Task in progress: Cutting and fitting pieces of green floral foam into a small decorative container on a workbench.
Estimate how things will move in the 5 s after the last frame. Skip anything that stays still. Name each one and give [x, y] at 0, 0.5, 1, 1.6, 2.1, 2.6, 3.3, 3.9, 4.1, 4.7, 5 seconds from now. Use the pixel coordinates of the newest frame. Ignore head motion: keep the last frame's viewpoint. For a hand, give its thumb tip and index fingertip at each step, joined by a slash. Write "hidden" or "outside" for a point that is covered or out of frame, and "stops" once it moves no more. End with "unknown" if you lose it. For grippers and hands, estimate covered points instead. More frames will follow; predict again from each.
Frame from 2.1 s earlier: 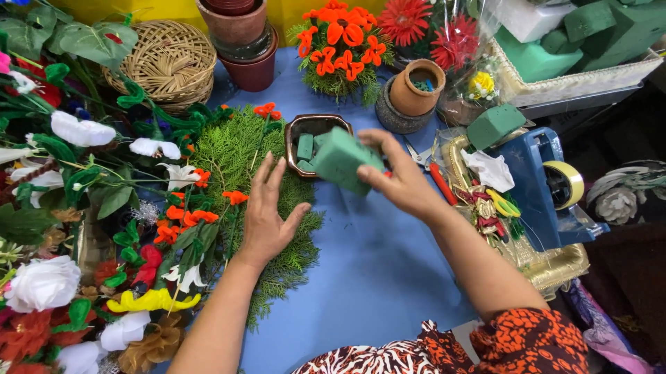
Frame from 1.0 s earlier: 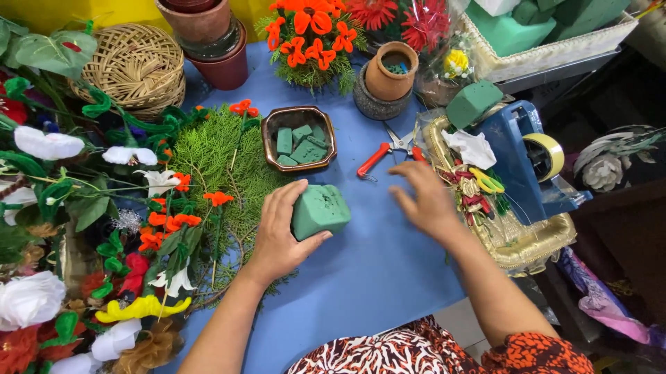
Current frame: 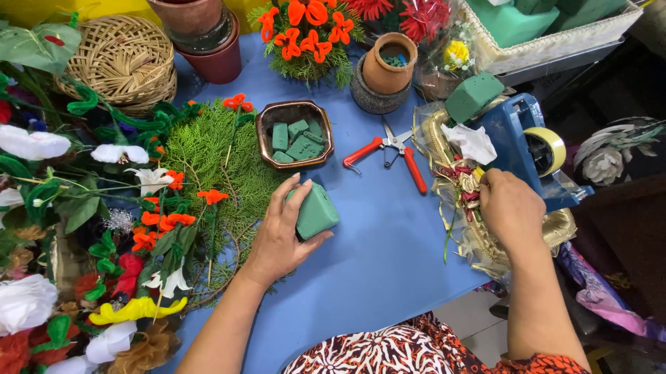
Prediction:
green floral foam block: [314, 210] [315, 210] [314, 210] [313, 207] [310, 207] [306, 203] [314, 204] [321, 197] stops
red-handled craft knife: hidden hidden hidden hidden [480, 146] [474, 143] [445, 168] [355, 206] stops
left hand: [331, 233]/[310, 181] [331, 235]/[309, 181] [331, 235]/[309, 181] [330, 233]/[295, 175] [326, 232]/[294, 180] [322, 228]/[286, 176] [331, 229]/[291, 173] [344, 220]/[297, 168] stops
right hand: [481, 188]/[484, 187] [485, 184]/[478, 176] [481, 185]/[474, 175] [472, 180]/[476, 176] [490, 157]/[489, 164] [474, 156]/[482, 140] [441, 181]/[442, 173] [367, 222]/[366, 217] stops

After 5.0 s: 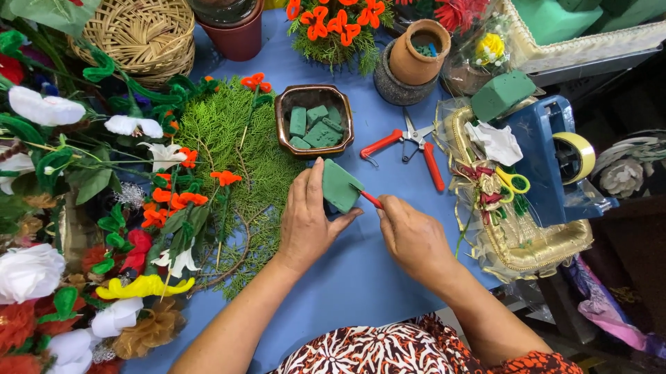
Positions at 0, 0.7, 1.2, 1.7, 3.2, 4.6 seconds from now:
red-handled craft knife: [370, 198] [372, 195] [374, 194] [388, 200] [378, 203] [376, 204]
left hand: [362, 212]/[319, 157] [350, 204]/[325, 163] [361, 212]/[330, 164] stops
right hand: [380, 214]/[380, 210] [387, 215]/[368, 206] [386, 208]/[380, 215] [397, 216]/[395, 207] [385, 219]/[389, 212] [384, 220]/[387, 216]

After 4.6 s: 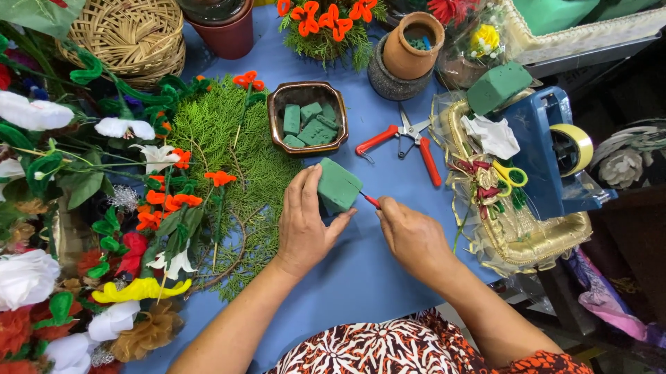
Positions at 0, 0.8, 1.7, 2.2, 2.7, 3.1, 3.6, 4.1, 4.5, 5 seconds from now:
red-handled craft knife: [371, 201] [367, 202] [361, 202] [360, 202] [360, 203] [360, 204] [364, 207] [364, 210] [390, 221] [378, 180]
left hand: [354, 211]/[319, 166] [354, 211]/[319, 166] [355, 210]/[320, 167] [355, 209]/[319, 166] [355, 210]/[320, 168] [355, 210]/[320, 167] [355, 212]/[322, 168] [352, 209]/[321, 168] [346, 210]/[314, 166] [332, 213]/[315, 162]
right hand: [380, 216]/[383, 213] [374, 217]/[380, 218] [371, 217]/[375, 217] [372, 217]/[376, 217] [368, 216]/[375, 214] [373, 215]/[372, 217] [375, 220]/[380, 221] [372, 223]/[379, 224] [398, 235]/[409, 231] [379, 184]/[374, 183]

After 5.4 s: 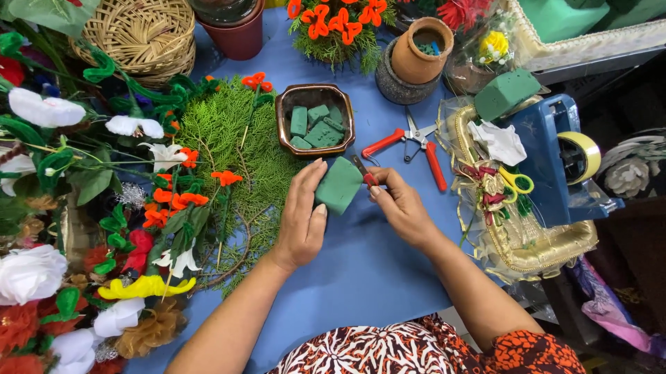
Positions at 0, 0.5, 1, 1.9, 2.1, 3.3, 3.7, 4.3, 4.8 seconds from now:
red-handled craft knife: [367, 177] [382, 185] [379, 180] [374, 178] stops
left hand: [325, 206]/[325, 165] [346, 209]/[333, 169] stops
right hand: [374, 186]/[369, 187] [392, 191]/[388, 186] [396, 176]/[390, 174] [389, 171]/[384, 169] [388, 171]/[382, 170] [386, 174]/[381, 170] [387, 174]/[381, 171] [389, 174]/[379, 169] [396, 169]/[379, 166]

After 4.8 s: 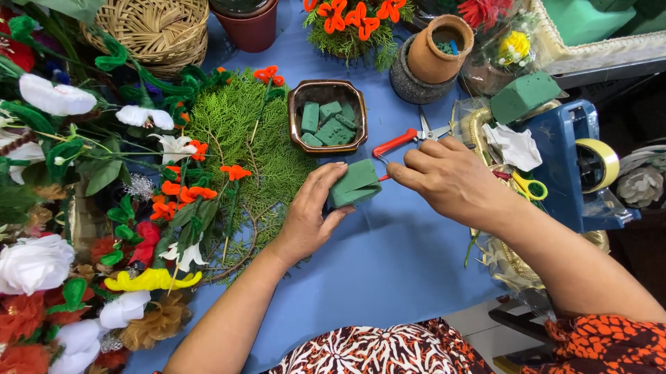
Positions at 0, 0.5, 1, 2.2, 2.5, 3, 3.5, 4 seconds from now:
left hand: [354, 207]/[347, 164] [354, 208]/[347, 166] [354, 207]/[347, 165] [355, 206]/[347, 165] [356, 206]/[346, 166] [357, 207]/[346, 166] [355, 208]/[345, 165] [339, 198]/[344, 164]
right hand: [409, 170]/[391, 166] [412, 173]/[393, 167] [413, 171]/[393, 168] [401, 177]/[391, 172] [396, 181]/[388, 177] stops

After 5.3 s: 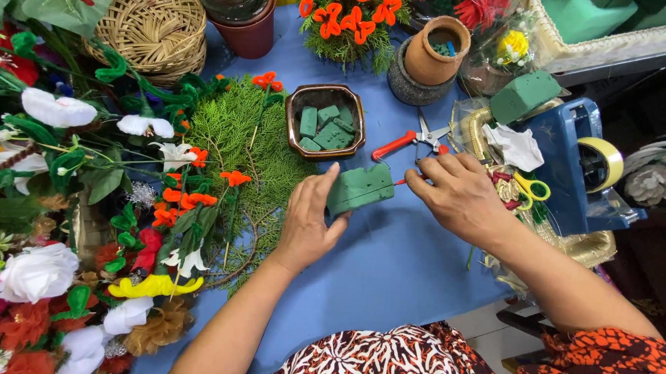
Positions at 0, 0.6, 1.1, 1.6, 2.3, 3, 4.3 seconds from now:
right hand: [422, 173]/[415, 177] [414, 177]/[408, 175] [402, 182]/[394, 177] [399, 186]/[393, 181] [404, 188]/[399, 190] [402, 185]/[401, 183] [404, 187]/[402, 185]

